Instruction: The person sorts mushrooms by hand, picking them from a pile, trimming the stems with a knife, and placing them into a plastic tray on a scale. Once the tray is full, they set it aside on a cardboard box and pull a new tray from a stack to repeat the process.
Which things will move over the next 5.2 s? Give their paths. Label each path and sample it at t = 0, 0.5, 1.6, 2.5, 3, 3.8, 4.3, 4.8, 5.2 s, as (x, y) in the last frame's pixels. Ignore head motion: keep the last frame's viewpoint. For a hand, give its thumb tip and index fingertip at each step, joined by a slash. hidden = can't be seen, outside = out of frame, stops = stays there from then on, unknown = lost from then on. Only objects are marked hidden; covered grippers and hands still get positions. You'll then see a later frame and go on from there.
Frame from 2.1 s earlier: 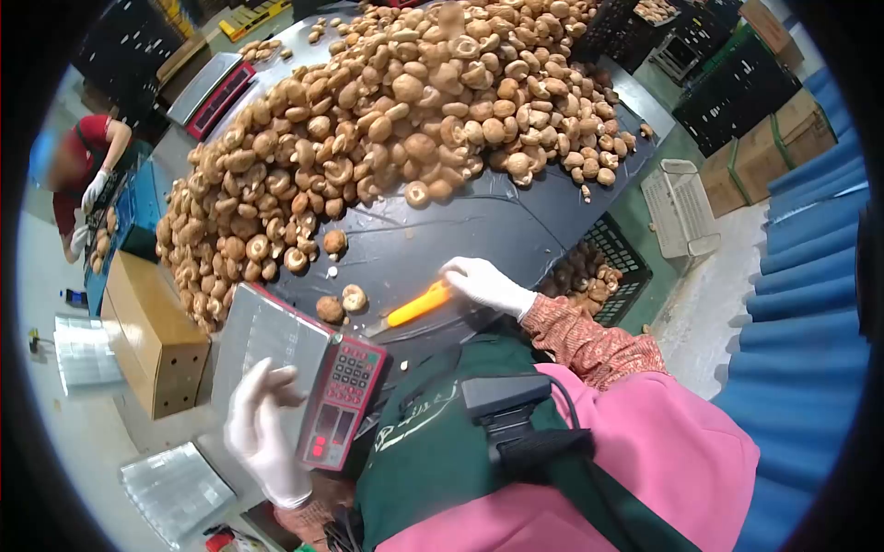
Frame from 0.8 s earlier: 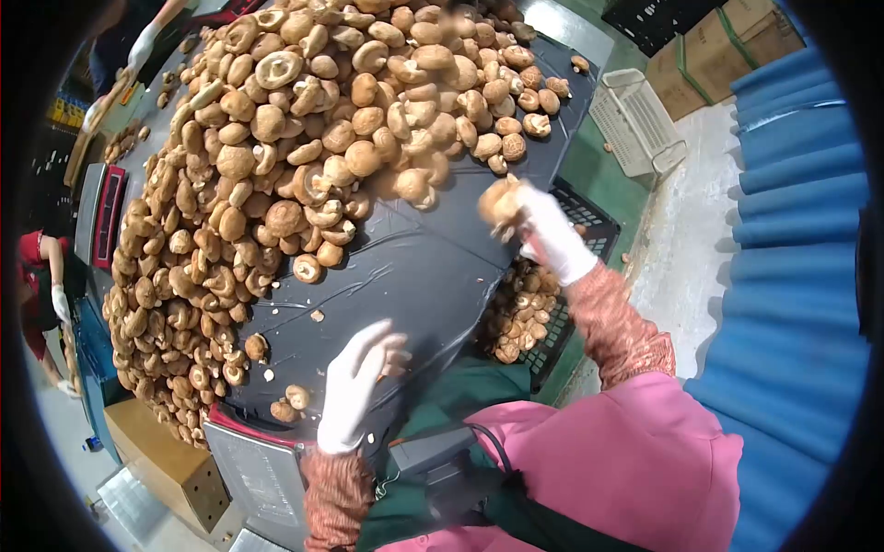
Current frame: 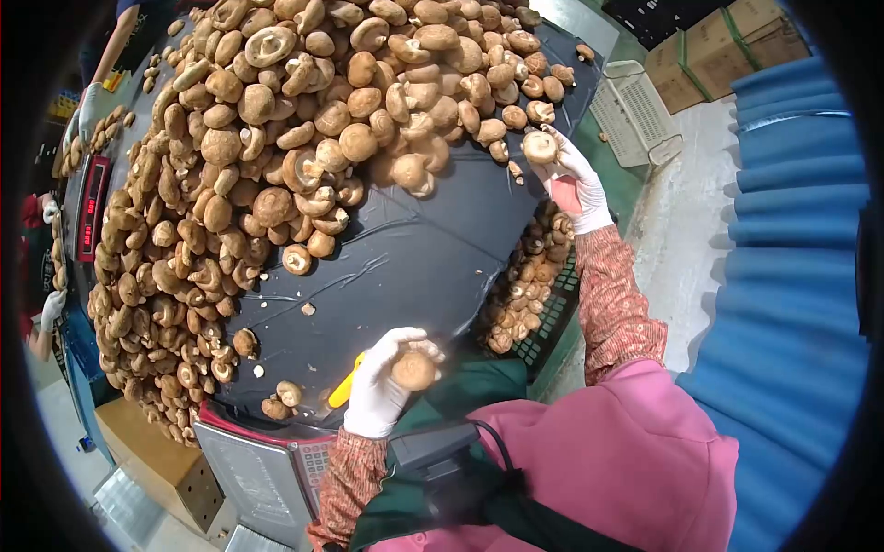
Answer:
smooth light tan mushroom: (413, 368) (413, 372) (375, 422) (375, 382) (374, 366) (379, 396) (368, 390) (341, 431) (270, 536)
small round tan mushroom: (540, 146) (402, 305) (362, 386) (369, 354) (363, 344) (376, 373) (363, 363) (326, 412) hidden
smooth brown mushroom: hidden (403, 176) (403, 176) (358, 188) (328, 280) (349, 359) (334, 354) (300, 401) (242, 540)
large cracked-cap mushroom: hidden hidden hidden hidden hidden hidden (295, 167) (243, 268) (232, 475)
left hand: (392, 345)/(420, 336) (388, 328)/(411, 300) (357, 410)/(374, 332) (326, 345)/(372, 318) (332, 331)/(369, 318) (336, 371)/(380, 341) (325, 361)/(368, 335) (285, 420)/(337, 376) (241, 542)/(238, 517)
right hand: (563, 151)/(544, 127) (429, 309)/(397, 266) (434, 208)/(435, 179) (362, 212)/(349, 175) (349, 293)/(318, 263) (369, 347)/(348, 329) (288, 192)/(277, 146) (261, 289)/(238, 248) (246, 495)/(213, 470)

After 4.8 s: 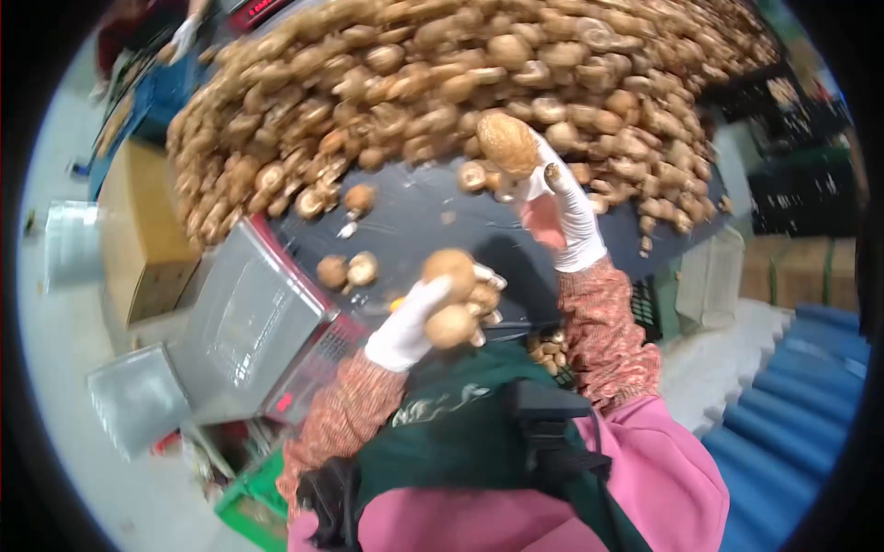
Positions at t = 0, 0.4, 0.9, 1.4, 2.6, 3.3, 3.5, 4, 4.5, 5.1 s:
smooth light tan mushroom: (449, 327) (239, 381) (240, 349) hidden (247, 355) stops
small round tan mushroom: (482, 297) hidden hidden hidden hidden (226, 368) stops
smooth brown mushroom: (447, 273) (201, 365) (255, 325) (249, 313) hidden (240, 323) stops
large cracked-cap mushroom: (507, 142) (259, 294) (256, 289) (256, 289) (251, 294) (252, 296) (252, 296) (252, 296) (252, 296) (250, 306)
flat tan mushroom: hidden hidden hidden hidden (486, 120) (519, 82) (409, 192) (324, 336) (221, 310) (248, 270)
left hand: (442, 275)/(492, 278) (204, 367)/(215, 340) (244, 344)/(208, 326) (252, 331)/(233, 308) (265, 312)/(228, 279) (324, 303)/(314, 264) (353, 290)/(364, 256) (323, 352)/(305, 307) (238, 315)/(199, 319) (259, 305)/(214, 290)
right hand: (551, 168)/(517, 127) (264, 323)/(247, 273) (290, 296)/(274, 261) (351, 271)/(346, 245) (473, 126)/(486, 103) (550, 73)/(514, 66) (427, 207)/(399, 161) (359, 341)/(321, 303) (392, 306)/(370, 275) (408, 284)/(397, 255)

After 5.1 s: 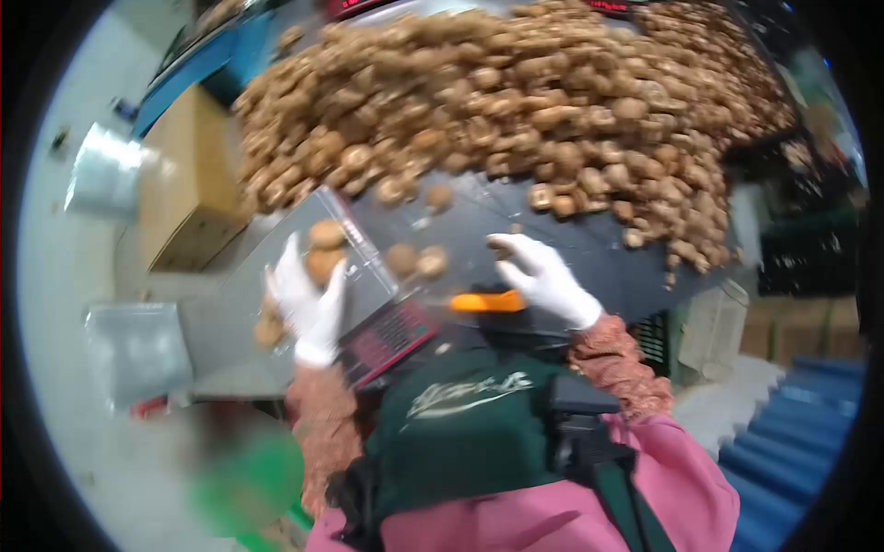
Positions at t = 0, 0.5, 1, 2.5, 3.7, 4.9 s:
round orange-brown mushroom: hidden (631, 112) (592, 133) (481, 359) (488, 365) (372, 354)
oval pale mushroom: hidden hidden hidden hidden (660, 320) (425, 292)
left hand: (340, 263)/(297, 236) (331, 287)/(302, 261) (347, 286)/(318, 259) (521, 376)/(526, 340) (529, 386)/(521, 339) (347, 389)/(356, 331)
right hand: (501, 267)/(495, 242) (626, 124)/(640, 99) (620, 141)/(599, 131) (548, 376)/(535, 371) (673, 341)/(653, 300) (449, 309)/(423, 282)

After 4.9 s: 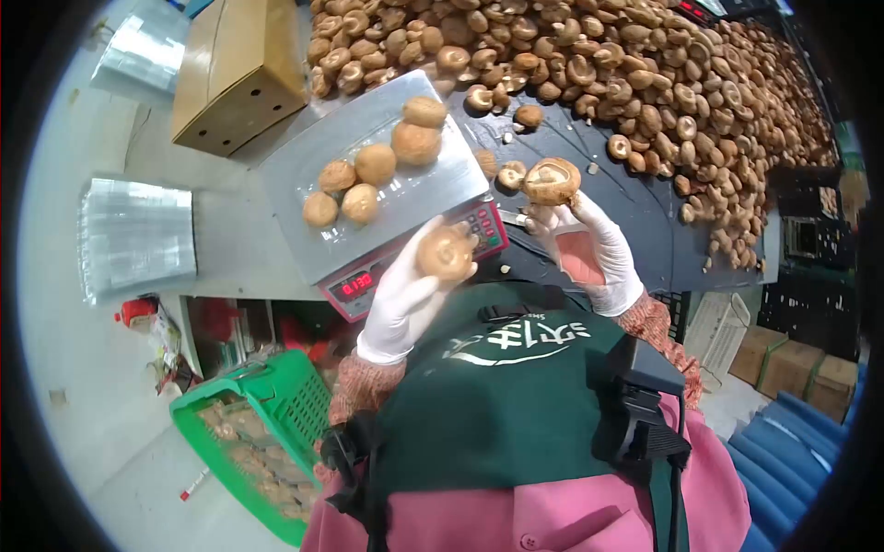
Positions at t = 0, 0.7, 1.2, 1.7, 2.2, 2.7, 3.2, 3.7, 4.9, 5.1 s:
round orange-brown mushroom: (445, 254) (400, 187) stops
oval pale mushroom: (551, 181) (400, 256) (402, 247) (381, 252) (419, 251) hidden hidden hidden hidden hidden
blemished tan mushroom: hidden hidden hidden hidden hidden hidden hidden (693, 125) (619, 212) (667, 252)
left hand: (436, 278)/(443, 218) (409, 273)/(387, 231) (395, 266)/(402, 222) (399, 280)/(344, 227) (430, 284)/(385, 226) (462, 263)/(461, 221) (423, 208)/(423, 191) (428, 221)/(431, 207) (598, 242)/(596, 178) (585, 234)/(584, 189)
right hand: (581, 200)/(543, 174) (433, 184)/(425, 165) (469, 218)/(458, 209) (455, 239)/(440, 225) (439, 271)/(430, 224) (656, 307)/(663, 292) (661, 197)/(666, 186) (685, 130)/(697, 123) (643, 225)/(618, 200) (674, 258)/(671, 242)

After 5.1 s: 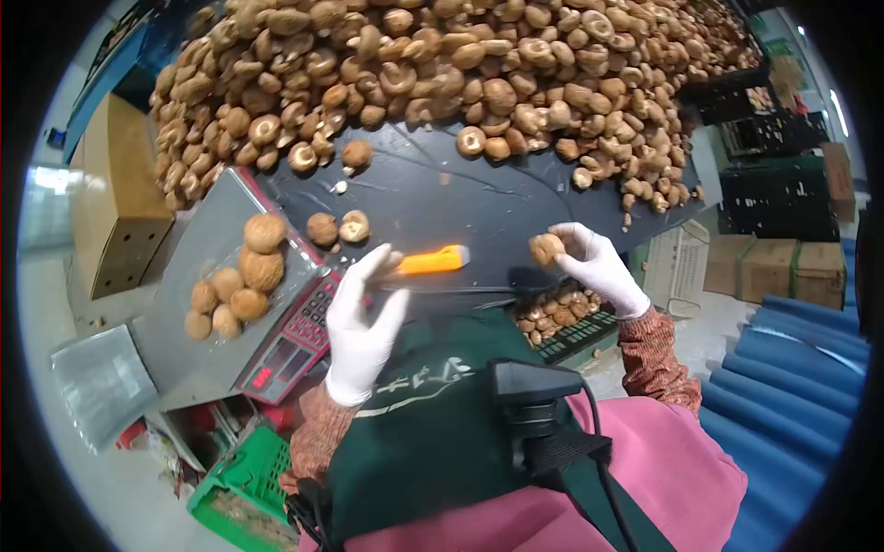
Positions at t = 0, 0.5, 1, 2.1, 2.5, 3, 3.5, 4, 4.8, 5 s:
yellow utility knife: (425, 262) (425, 262) (425, 262) (393, 268) (451, 282) (415, 305) (445, 301) (440, 304) (420, 271) (419, 271)
large brown mushroom with thick stem: hidden (524, 118) (470, 207) (333, 287) (351, 301) (357, 309) (350, 307) (368, 319) (219, 333) (194, 303)
left hand: (403, 296)/(385, 249) (417, 285)/(411, 248) (446, 284)/(415, 226) (301, 314)/(319, 265) (343, 333)/(330, 273) (360, 343)/(337, 282) (379, 343)/(323, 286) (397, 354)/(343, 311) (243, 340)/(193, 336) (211, 314)/(169, 305)
right hand: (555, 256)/(551, 235) (522, 131)/(535, 108) (494, 178)/(472, 194) (413, 274)/(403, 257) (438, 294)/(427, 274) (415, 311)/(404, 297) (438, 311)/(431, 294) (438, 310)/(430, 295) (434, 279)/(424, 256) (433, 271)/(419, 246)

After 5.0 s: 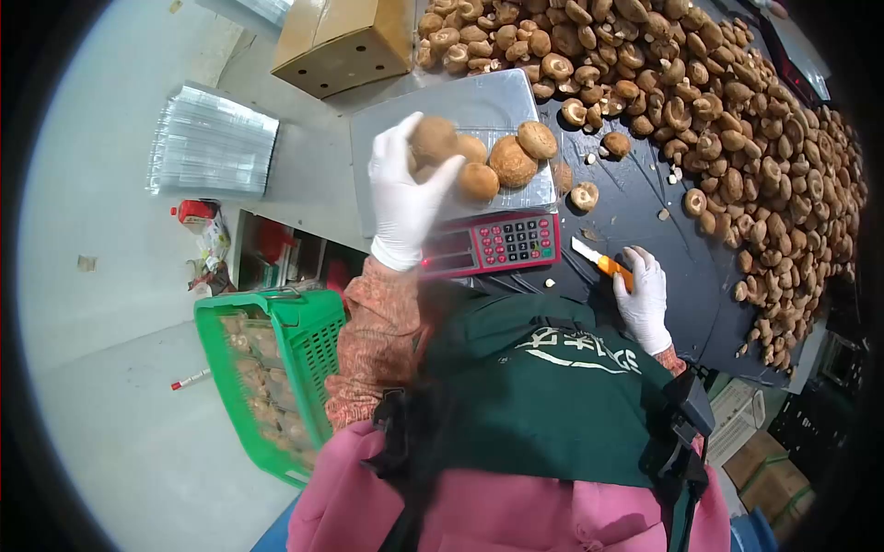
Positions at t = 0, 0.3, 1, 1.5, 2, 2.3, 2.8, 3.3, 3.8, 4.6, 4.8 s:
small round tan mushroom: (399, 160) (399, 160) (399, 160) (410, 179) (409, 177) (409, 175) (408, 172) (408, 172) (408, 172) (408, 172) hidden
small rough-capped mushroom: (429, 144) (429, 144) (429, 144) (429, 144) (413, 139) (405, 145) stops
large brown mushroom with thick stem: (434, 139) (410, 143) (506, 151) (478, 142) (493, 119) (441, 143) (449, 136) stops
left hand: (454, 160)/(420, 119) (425, 167)/(380, 126) (403, 174)/(388, 144) (401, 196)/(388, 169) (424, 155)/(399, 127) (412, 153)/(392, 133) (323, 171)/(319, 158) (359, 173)/(349, 154) (515, 192)/(512, 140) (507, 196)/(495, 140) (492, 188)/(476, 131)
right hand: (621, 276)/(628, 249) (604, 237)/(610, 196) (488, 172)/(485, 126) (463, 161)/(459, 113) (464, 135)/(474, 93) (434, 158)/(422, 114) (597, 107)/(599, 96) (594, 145)/(592, 127) (540, 159)/(539, 126) (590, 167)/(587, 140) (659, 205)/(660, 188)

